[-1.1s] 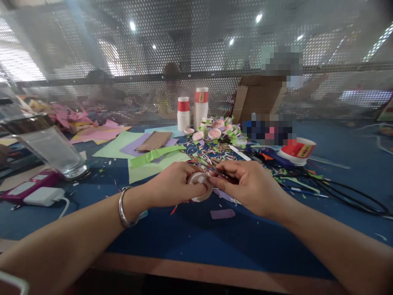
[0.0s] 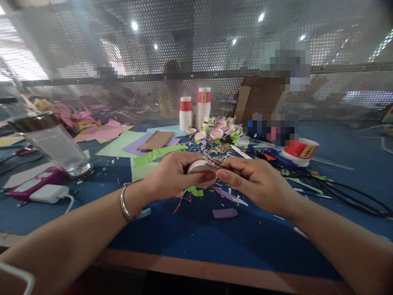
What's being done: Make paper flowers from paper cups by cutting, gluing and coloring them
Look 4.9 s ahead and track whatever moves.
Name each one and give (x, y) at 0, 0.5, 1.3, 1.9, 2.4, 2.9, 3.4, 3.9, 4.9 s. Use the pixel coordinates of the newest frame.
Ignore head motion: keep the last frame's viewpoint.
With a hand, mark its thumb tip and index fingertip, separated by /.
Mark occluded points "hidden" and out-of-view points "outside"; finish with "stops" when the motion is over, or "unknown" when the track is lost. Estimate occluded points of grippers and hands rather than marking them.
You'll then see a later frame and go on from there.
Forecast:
white paper cup base: (202, 172) (203, 174) (206, 176) (203, 176) (201, 168) (199, 160) (196, 154) (196, 156) (195, 164)
small scissors: (221, 167) (223, 172) (226, 174) (224, 166) (223, 164) (221, 163) (221, 166) stops
left hand: (215, 176)/(209, 177) (216, 181)/(214, 180) (220, 186)/(214, 187) (219, 180)/(214, 176) (216, 176)/(207, 171) (204, 169)/(203, 164) (199, 163)/(196, 160) (205, 165)/(202, 159) (204, 172)/(197, 166)
right hand: (215, 171)/(228, 185) (215, 179)/(228, 190) (217, 182)/(240, 193) (224, 159)/(239, 180) (219, 160)/(225, 176) (217, 160)/(227, 177) (215, 166)/(225, 185) (217, 167)/(227, 188) (215, 169)/(228, 185)

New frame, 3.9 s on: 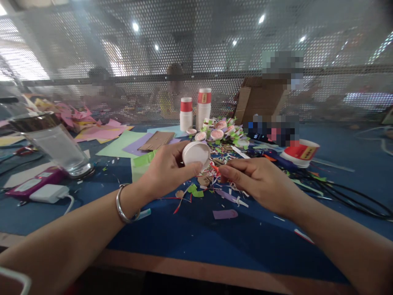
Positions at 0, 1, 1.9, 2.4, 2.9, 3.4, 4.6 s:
white paper cup base: (196, 157) (196, 165) (201, 170) (201, 170) (207, 176) stops
left hand: (205, 165)/(202, 160) (205, 173)/(197, 167) (212, 170)/(203, 163) (208, 172)/(204, 167) (219, 177)/(208, 170) (218, 176)/(205, 170) (219, 171)/(203, 170)
right hand: (218, 168)/(227, 189) (216, 169)/(229, 186) (216, 174)/(228, 184) (217, 174)/(227, 185) (218, 176)/(232, 187) (216, 173)/(232, 186) (215, 174)/(223, 187)

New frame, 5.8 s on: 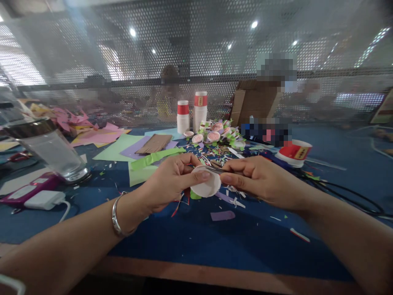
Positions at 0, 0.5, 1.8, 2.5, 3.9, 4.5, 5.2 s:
white paper cup base: (205, 182) (205, 180) (200, 185) (202, 187) (198, 194) (201, 185) (199, 165)
small scissors: (219, 170) (219, 169) (219, 175) (220, 173) (223, 177) (226, 170) (229, 165)
left hand: (216, 174)/(201, 174) (214, 172)/(200, 174) (210, 178)/(197, 179) (213, 178)/(198, 178) (213, 182)/(202, 184) (216, 181)/(208, 182) (206, 174)/(204, 165)
right hand: (216, 180)/(235, 189) (217, 173)/(230, 185) (214, 181)/(237, 191) (216, 182)/(242, 191) (218, 186)/(240, 197) (210, 180)/(215, 179) (214, 167)/(220, 176)

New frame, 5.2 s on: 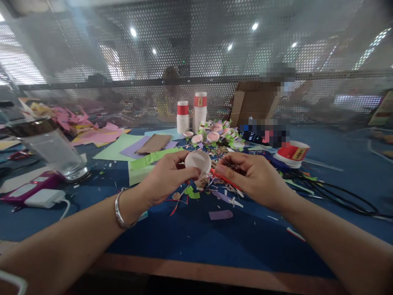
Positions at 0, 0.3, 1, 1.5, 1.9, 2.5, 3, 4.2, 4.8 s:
white paper cup base: (198, 165) (203, 173) (205, 173) (203, 170) (205, 173) (209, 188) (209, 183) (209, 183) (205, 172)
small scissors: (227, 165) (227, 164) (227, 160) (234, 160) (230, 166) (230, 164) (229, 159) stops
left hand: (204, 174)/(203, 165) (205, 179)/(203, 181) (210, 161)/(216, 169) (214, 182)/(204, 162) (214, 187)/(208, 170) (214, 179)/(212, 189) (213, 176)/(217, 186) (214, 189)/(217, 183) (203, 179)/(210, 178)
right hand: (213, 167)/(218, 176) (209, 171)/(213, 172) (211, 167)/(213, 172) (214, 166)/(216, 165) (211, 173)/(216, 162) (210, 174)/(215, 179) (214, 170)/(217, 176) (216, 169)/(221, 173) (214, 168)/(215, 169)

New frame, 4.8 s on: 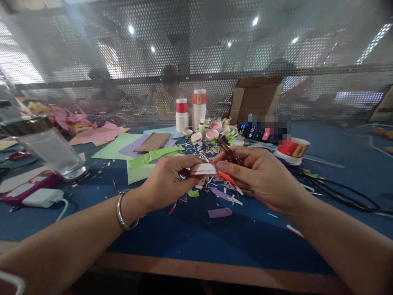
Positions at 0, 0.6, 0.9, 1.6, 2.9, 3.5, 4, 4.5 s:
white paper cup base: (203, 170) (203, 176) (204, 176) (205, 179) (199, 164) (201, 170) (204, 175) (203, 177)
small scissors: (228, 152) (230, 162) (232, 162) (232, 157) (219, 160) (222, 165) stops
left hand: (201, 177)/(208, 176) (211, 177)/(206, 173) (210, 178)/(208, 170) (214, 183)/(209, 174) (208, 166)/(196, 162) (211, 172)/(196, 169) (214, 175)/(197, 172) (216, 177)/(196, 174)
right hand: (212, 165)/(214, 167) (208, 172)/(211, 171) (208, 172)/(216, 172) (211, 171)/(221, 176) (210, 171)/(214, 170) (212, 173)/(221, 179) (214, 179)/(223, 181) (213, 179)/(231, 184)

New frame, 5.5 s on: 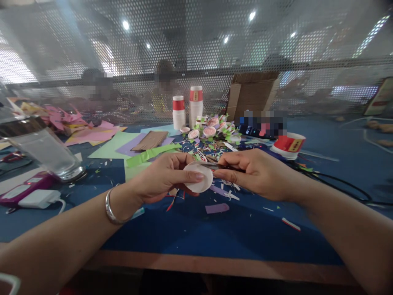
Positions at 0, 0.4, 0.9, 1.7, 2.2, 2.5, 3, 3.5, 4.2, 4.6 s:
white paper cup base: (198, 177) (199, 177) (197, 180) (199, 176) (197, 177) (198, 176) (201, 182) (200, 184) (202, 187) (202, 189)
small scissors: (219, 165) (219, 166) (218, 166) (216, 165) (215, 168) (216, 167) (220, 169) (219, 171) stops
left hand: (210, 177)/(193, 174) (209, 177)/(195, 174) (207, 181)/(199, 175) (208, 168)/(200, 166) (207, 171)/(199, 168) (206, 169)/(197, 166) (212, 174)/(199, 171) (212, 176)/(199, 173) (214, 179)/(201, 176) (215, 182)/(202, 176)
right hand: (210, 177)/(230, 182) (209, 175)/(230, 179) (209, 179)/(228, 182) (207, 173)/(215, 179) (209, 178)/(217, 182) (209, 179)/(217, 182) (213, 182)/(223, 184) (213, 183)/(221, 185) (213, 184)/(221, 187) (214, 185)/(226, 189)

